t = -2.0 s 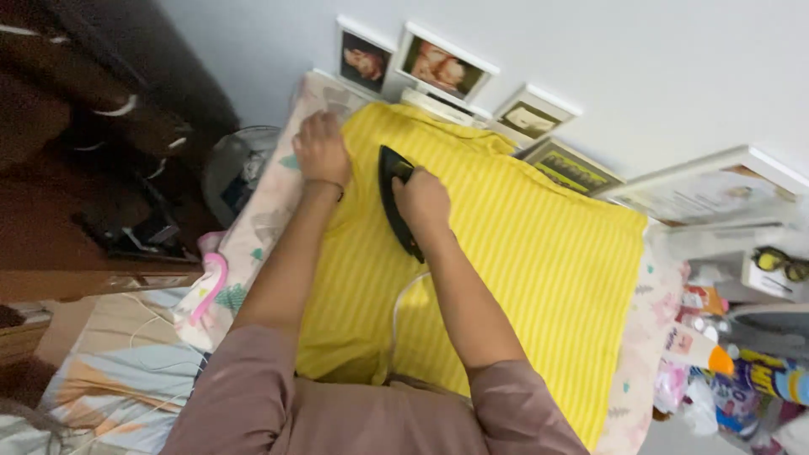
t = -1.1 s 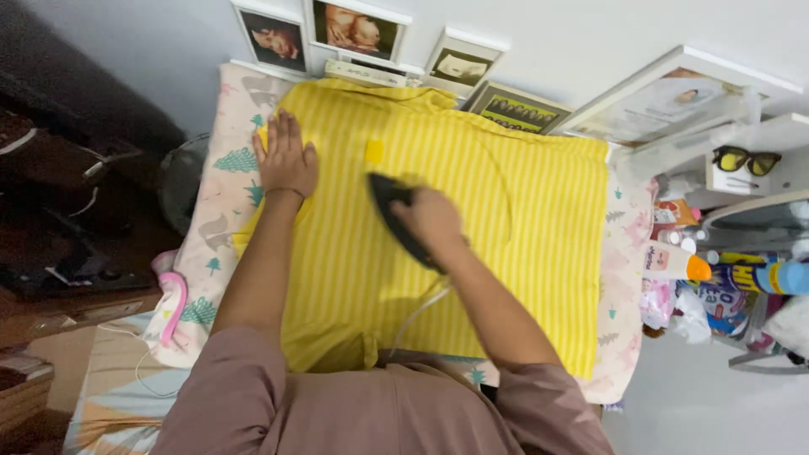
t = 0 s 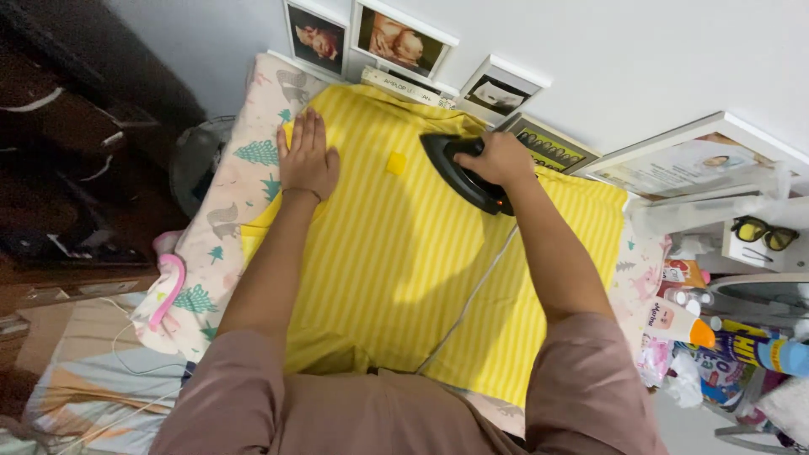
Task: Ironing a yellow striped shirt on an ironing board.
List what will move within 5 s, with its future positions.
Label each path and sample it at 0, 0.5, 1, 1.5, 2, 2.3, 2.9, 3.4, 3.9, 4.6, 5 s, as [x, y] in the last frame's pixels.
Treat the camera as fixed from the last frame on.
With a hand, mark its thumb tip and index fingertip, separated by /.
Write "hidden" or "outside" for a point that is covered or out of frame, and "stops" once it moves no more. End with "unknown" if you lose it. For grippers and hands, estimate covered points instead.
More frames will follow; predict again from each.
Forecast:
black clothes iron: [465, 173] [454, 211] [459, 179] [391, 170] [383, 222] [382, 231] [396, 259] [352, 281] [343, 281] [334, 307] [331, 313]
yellow striped shirt: [436, 246] [436, 246] [436, 246] [408, 260] [410, 274] [406, 282] [451, 258] [437, 252] [412, 256] [418, 259] [419, 259]
left hand: [331, 150]/[315, 114] [329, 150]/[311, 115] [324, 147]/[305, 112] [247, 312]/[230, 316] [249, 304]/[230, 300] [254, 315]/[227, 308] [269, 293]/[264, 296] [267, 296]/[270, 298] [277, 338]/[276, 339] [269, 341]/[275, 340] [270, 341]/[277, 342]
right hand: [454, 160]/[481, 150] [444, 212]/[462, 195] [446, 173]/[469, 162] [374, 151]/[398, 135] [368, 217]/[386, 193] [363, 224]/[389, 207] [373, 266]/[384, 236] [331, 282]/[344, 251] [320, 284]/[341, 258] [313, 316]/[335, 289] [309, 312]/[334, 288]

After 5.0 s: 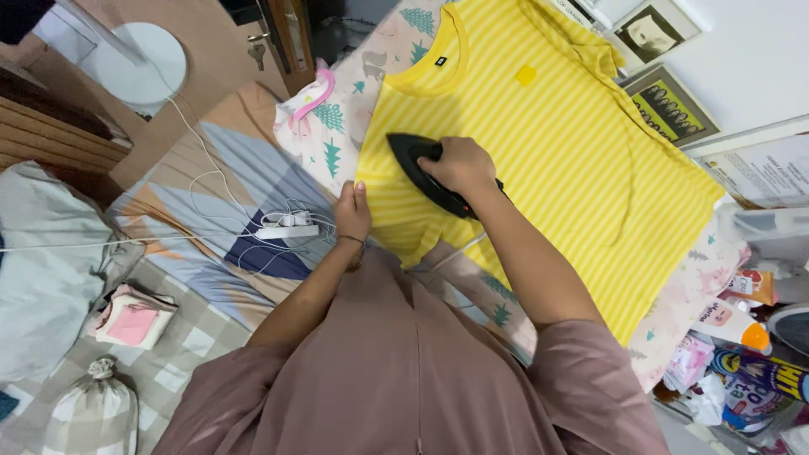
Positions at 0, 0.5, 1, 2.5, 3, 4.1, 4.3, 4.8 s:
black clothes iron: [434, 174] [424, 155] [411, 156] [512, 261] [506, 277] [501, 273] [494, 256] [470, 256]
yellow striped shirt: [533, 162] [532, 165] [532, 166] [532, 194] [534, 199] [534, 197] stops
left hand: [360, 182]/[360, 191] [360, 183]/[361, 193] [361, 184]/[361, 197] [441, 248]/[436, 255] [430, 245]/[428, 259] [425, 248]/[426, 259] [426, 248]/[424, 263] [424, 247]/[424, 255]
right hand: [418, 161]/[444, 155] [408, 148]/[434, 138] [393, 152]/[417, 139] [501, 251]/[523, 247] [482, 290]/[505, 283] [494, 266]/[516, 265] [496, 239]/[496, 253] [466, 249]/[470, 262]

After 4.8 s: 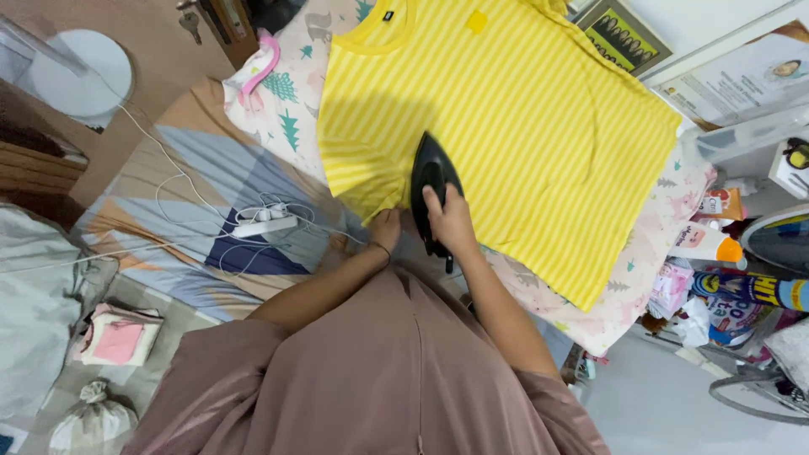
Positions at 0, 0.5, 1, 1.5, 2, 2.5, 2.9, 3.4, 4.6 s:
black clothes iron: [434, 192] [429, 196] [428, 178] [425, 156] [514, 169] [496, 210] [498, 206] [499, 218] [674, 288]
left hand: [396, 204]/[398, 214] [396, 205]/[400, 216] [396, 207]/[398, 222] [398, 210]/[402, 225] [404, 208]/[409, 222] [403, 205]/[404, 214] [404, 203]/[406, 218] [452, 150]/[447, 134] [451, 182]/[445, 147]
right hand: [428, 184]/[434, 200] [418, 188]/[428, 202] [417, 172]/[431, 184] [415, 125]/[424, 148] [498, 157]/[528, 154] [472, 219]/[497, 207] [477, 207]/[500, 199] [488, 203]/[512, 206] [556, 282]/[575, 269]

